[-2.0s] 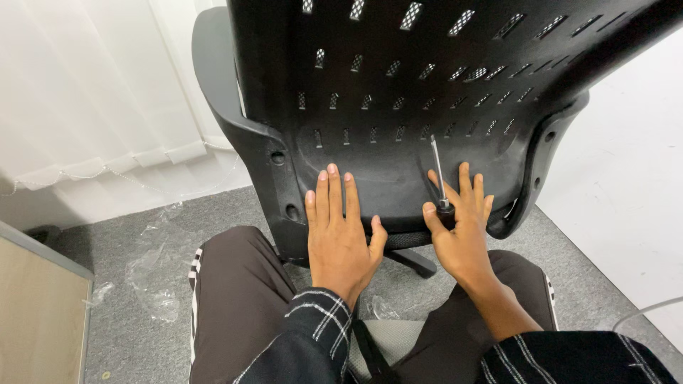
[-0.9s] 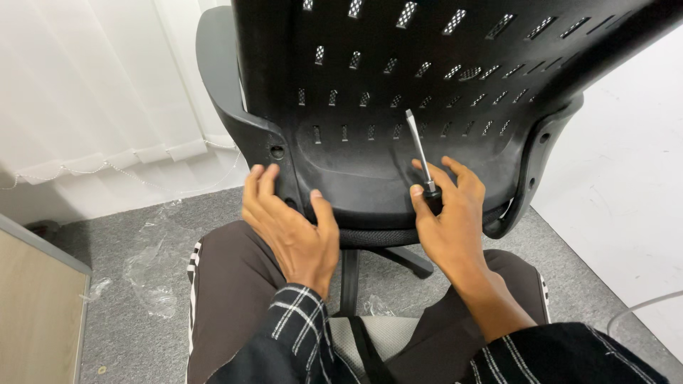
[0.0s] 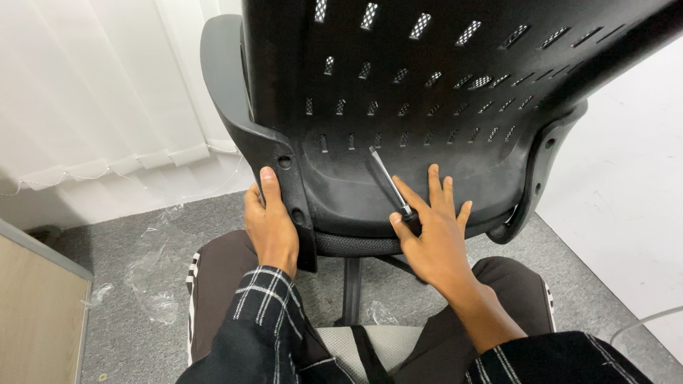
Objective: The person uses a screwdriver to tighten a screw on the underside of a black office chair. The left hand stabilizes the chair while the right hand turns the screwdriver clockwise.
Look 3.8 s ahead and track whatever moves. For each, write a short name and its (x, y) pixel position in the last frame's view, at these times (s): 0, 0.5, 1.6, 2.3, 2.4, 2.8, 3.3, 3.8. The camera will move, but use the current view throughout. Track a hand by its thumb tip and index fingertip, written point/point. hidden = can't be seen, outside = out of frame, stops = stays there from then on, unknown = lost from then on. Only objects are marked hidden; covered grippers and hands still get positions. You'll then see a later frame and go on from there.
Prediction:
black-handled screwdriver: (407, 209) (425, 199) (374, 246) (371, 240) (371, 239) (372, 237) (390, 233) (387, 228)
black office chair: (403, 138) (397, 141) (389, 145) (388, 144) (389, 145) (389, 144) (390, 142) (384, 141)
left hand: (264, 171)/(270, 183) (286, 190)/(294, 200) (272, 165)/(294, 172) (275, 162)/(299, 176) (277, 161)/(300, 182) (282, 162)/(298, 191) (330, 182)/(302, 176) (325, 178)/(301, 174)
right hand: (393, 219)/(394, 181) (411, 209)/(410, 172) (382, 237)/(363, 257) (380, 231)/(353, 245) (382, 232)/(354, 242) (394, 241)/(359, 244) (395, 256)/(386, 242) (431, 241)/(406, 249)

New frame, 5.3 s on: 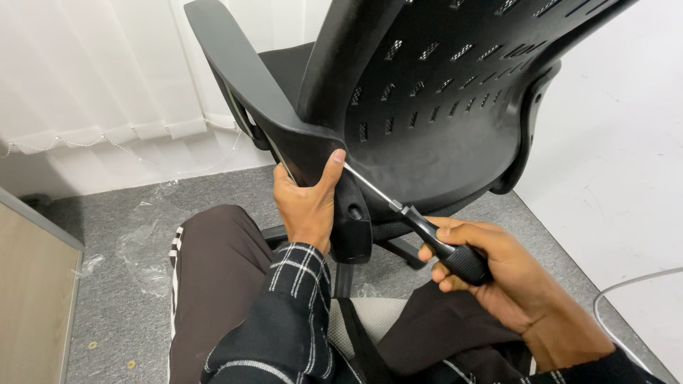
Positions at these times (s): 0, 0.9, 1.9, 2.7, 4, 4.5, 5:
black-handled screwdriver: (406, 212) (403, 212) (407, 217) (400, 219) (399, 221) (399, 217) (394, 224)
left hand: (340, 154)/(314, 154) (337, 151)/(314, 156) (312, 149)/(324, 155) (308, 146)/(317, 152) (307, 144)/(321, 155) (306, 145)/(325, 158) (306, 146)/(322, 167)
right hand: (450, 234)/(423, 224) (447, 222)/(406, 217) (455, 243)/(430, 230) (445, 250)/(424, 237) (445, 237)/(409, 237) (429, 254)/(422, 227) (444, 245)/(407, 246)

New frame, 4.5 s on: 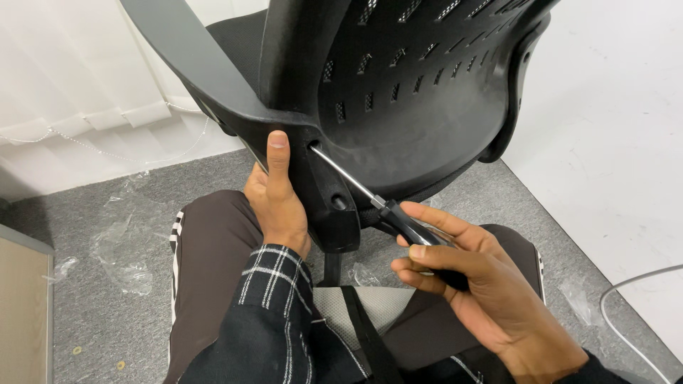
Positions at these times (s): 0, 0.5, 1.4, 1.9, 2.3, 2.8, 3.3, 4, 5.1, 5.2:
left hand: (277, 138)/(301, 149) (277, 139)/(298, 159) (277, 138)/(300, 163) (276, 139)/(301, 163) (277, 141)/(295, 172) (277, 137)/(295, 168) (278, 139)/(300, 165) (277, 140)/(301, 163) (276, 140)/(295, 168) (278, 139)/(294, 170)
right hand: (421, 246)/(411, 215) (437, 235)/(397, 236) (449, 225)/(395, 226) (421, 258)/(407, 215) (439, 232)/(404, 205) (418, 246)/(405, 211) (432, 245)/(407, 226) (443, 237)/(405, 231) (422, 243)/(407, 222) (421, 249)/(408, 220)

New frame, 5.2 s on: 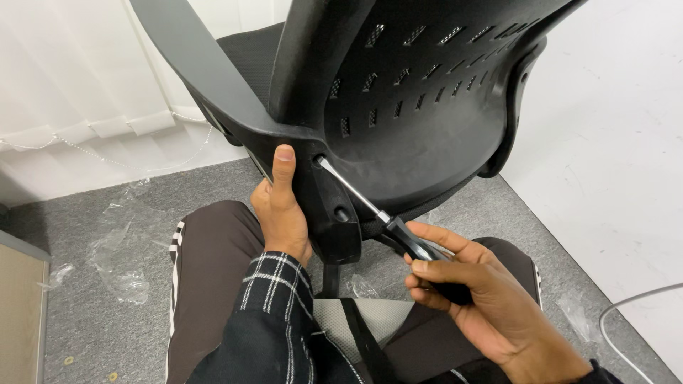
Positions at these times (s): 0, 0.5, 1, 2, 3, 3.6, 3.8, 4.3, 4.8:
black-handled screwdriver: (391, 223) (386, 223) (386, 226) (388, 220) (398, 199) (395, 209) (398, 204) (392, 212) (392, 213)
left hand: (283, 150)/(298, 180) (283, 150)/(298, 179) (283, 152)/(298, 181) (283, 150)/(296, 184) (276, 147)/(280, 197) (277, 150)/(288, 191) stops
right hand: (422, 259)/(409, 231) (434, 239)/(394, 239) (420, 255)/(401, 241) (422, 244)/(401, 224) (438, 219)/(423, 204) (437, 230)/(420, 215) (439, 232)/(420, 205) (441, 217)/(409, 219) (428, 237)/(410, 215)

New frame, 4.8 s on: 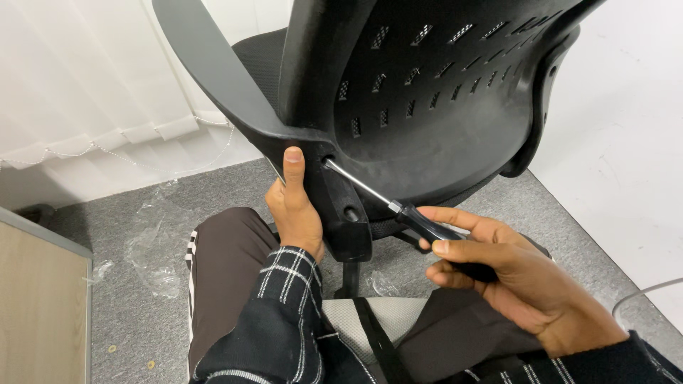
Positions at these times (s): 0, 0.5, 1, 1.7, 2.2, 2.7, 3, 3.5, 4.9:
right hand: (439, 236)/(422, 214) (450, 227)/(425, 216) (439, 236)/(416, 222) (437, 241)/(424, 209) (449, 225)/(426, 213) (446, 224)/(424, 215) (452, 223)/(428, 219) (434, 235)/(417, 226) (427, 229)/(407, 228)

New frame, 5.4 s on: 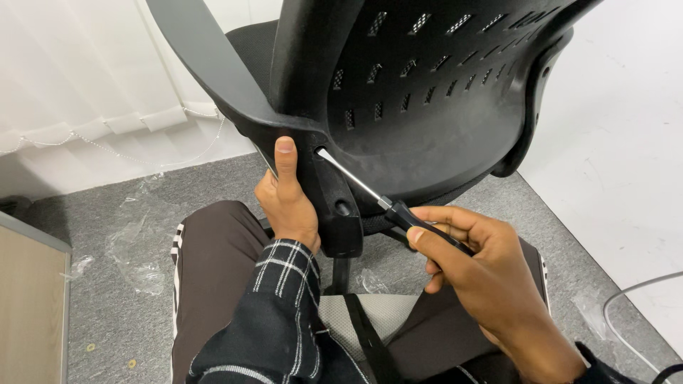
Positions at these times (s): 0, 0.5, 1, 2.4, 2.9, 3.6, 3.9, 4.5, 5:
black-handled screwdriver: (393, 209) (385, 215) (385, 212) (386, 211) (380, 214) (383, 211) (389, 209) (384, 212) (375, 218)
left hand: (283, 142)/(298, 181) (279, 143)/(298, 181) (278, 141)/(286, 188) (280, 139)/(292, 183) (280, 139)/(286, 188) (277, 138)/(283, 190) (277, 137)/(281, 192) (278, 137)/(286, 190) (277, 137)/(289, 188)
right hand: (414, 235)/(405, 220) (416, 226)/(394, 245) (416, 228)/(393, 257) (425, 232)/(399, 244) (411, 238)/(401, 250) (399, 246)/(398, 218) (406, 245)/(405, 207) (413, 242)/(399, 217) (423, 250)/(404, 243)

